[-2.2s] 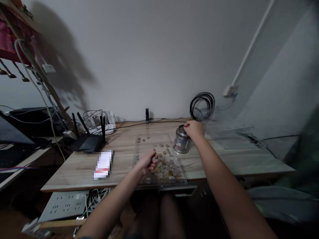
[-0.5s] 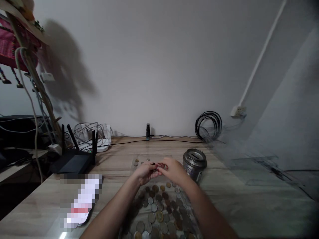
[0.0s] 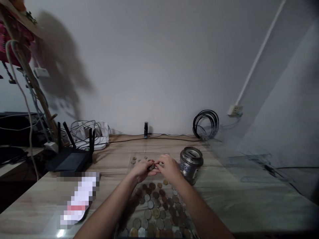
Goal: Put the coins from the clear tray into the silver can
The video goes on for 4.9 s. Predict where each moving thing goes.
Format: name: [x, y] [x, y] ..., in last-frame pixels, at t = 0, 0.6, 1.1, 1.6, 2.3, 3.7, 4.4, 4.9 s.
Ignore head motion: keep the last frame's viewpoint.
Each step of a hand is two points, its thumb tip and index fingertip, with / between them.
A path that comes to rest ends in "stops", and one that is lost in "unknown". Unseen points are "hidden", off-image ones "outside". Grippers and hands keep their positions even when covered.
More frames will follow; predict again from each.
handful of coins: [152, 167] [151, 170] [152, 169] [150, 170] [150, 172] [147, 166] stops
left hand: [154, 162]/[157, 163] [155, 158]/[156, 167] [157, 158]/[155, 168] [155, 159]/[159, 168] [153, 158]/[158, 167] [150, 162]/[155, 159] [149, 160]/[152, 155] [149, 159]/[155, 158]
right hand: [157, 164]/[155, 164] [192, 149]/[192, 150] [173, 152]/[170, 151] [194, 150]/[193, 150] [154, 167]/[153, 167] [192, 149]/[193, 150] [151, 160]/[150, 159] [192, 147]/[191, 149]

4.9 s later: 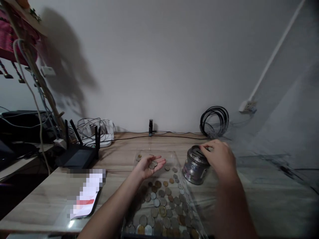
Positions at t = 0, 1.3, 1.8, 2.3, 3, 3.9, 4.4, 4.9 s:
left hand: [155, 157]/[160, 157] [154, 158]/[157, 155] [151, 154]/[161, 157] [153, 155]/[160, 157] [150, 152]/[156, 152] [152, 167]/[151, 166] [157, 197]/[155, 192] [152, 217]/[155, 207]
right hand: [200, 146]/[200, 148] [204, 153]/[203, 155] [155, 170]/[155, 170] [201, 148]/[203, 152] [191, 146]/[192, 149] [158, 176]/[159, 171] [166, 211]/[161, 191] [178, 226]/[173, 221]

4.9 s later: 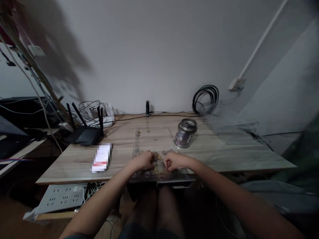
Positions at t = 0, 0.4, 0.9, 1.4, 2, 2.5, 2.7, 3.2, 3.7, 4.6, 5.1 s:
left hand: [152, 167]/[154, 162] [154, 166]/[154, 161] [156, 164]/[155, 160] [162, 159]/[162, 160] [160, 153]/[164, 153] [159, 153]/[161, 152] [159, 153]/[160, 151] [151, 151]/[151, 151] [152, 150]/[152, 150] [155, 152]/[156, 151] [153, 153]/[153, 151]
right hand: [170, 171]/[167, 169] [180, 174]/[168, 166] [180, 171]/[172, 170] [179, 173]/[173, 174] [167, 158]/[166, 159] [182, 171]/[178, 173] [181, 171]/[179, 173] [167, 161]/[164, 159] [178, 173]/[170, 173] [162, 150]/[160, 150] [165, 162]/[163, 160]

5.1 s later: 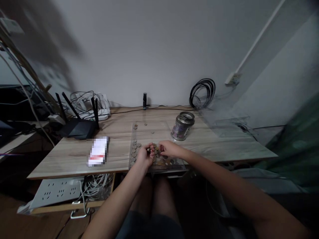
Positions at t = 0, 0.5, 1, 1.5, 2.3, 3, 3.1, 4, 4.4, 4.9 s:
handful of coins: [149, 152] [152, 152] [153, 151] [155, 148] [154, 151] stops
left hand: [151, 145]/[151, 144] [153, 145]/[154, 143] [154, 146]/[156, 143] [157, 146]/[157, 141] [156, 145]/[160, 143] [155, 146]/[159, 143] stops
right hand: [163, 154]/[160, 152] [169, 157]/[167, 156] [167, 129]/[164, 131] [178, 120]/[178, 118] [159, 139]/[159, 141] [188, 113]/[187, 113] [187, 114]/[186, 114] [188, 113]/[188, 114] [156, 151]/[152, 150] [190, 112]/[190, 113]

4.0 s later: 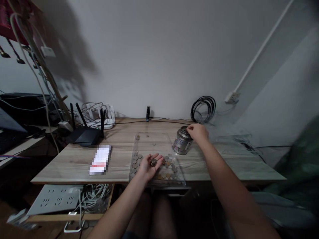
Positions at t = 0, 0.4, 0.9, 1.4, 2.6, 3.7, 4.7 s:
left hand: [152, 155]/[158, 153] [150, 153]/[157, 152] [157, 161]/[158, 153] [157, 157]/[157, 151] [150, 153]/[157, 153] stops
right hand: [188, 128]/[189, 128] [156, 163]/[153, 162] [191, 127]/[190, 127] [165, 146]/[163, 145] [159, 159]/[155, 160] [179, 136]/[177, 136] [181, 132]/[181, 135]

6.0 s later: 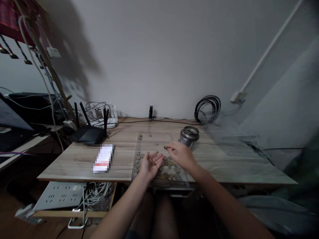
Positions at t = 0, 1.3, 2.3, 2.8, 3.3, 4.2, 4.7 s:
handful of coins: hidden hidden hidden hidden [151, 169] [152, 159] [155, 161]
left hand: [150, 152]/[159, 150] [147, 150]/[157, 149] [142, 150]/[148, 148] [143, 159]/[146, 155] [149, 176]/[153, 169] [154, 154]/[155, 153] [155, 155]/[158, 155]
right hand: [167, 149]/[164, 149] [154, 166]/[153, 164] [152, 170]/[150, 157] [142, 172]/[139, 164] [164, 179]/[157, 175] [179, 178]/[170, 172] [167, 165]/[165, 164]

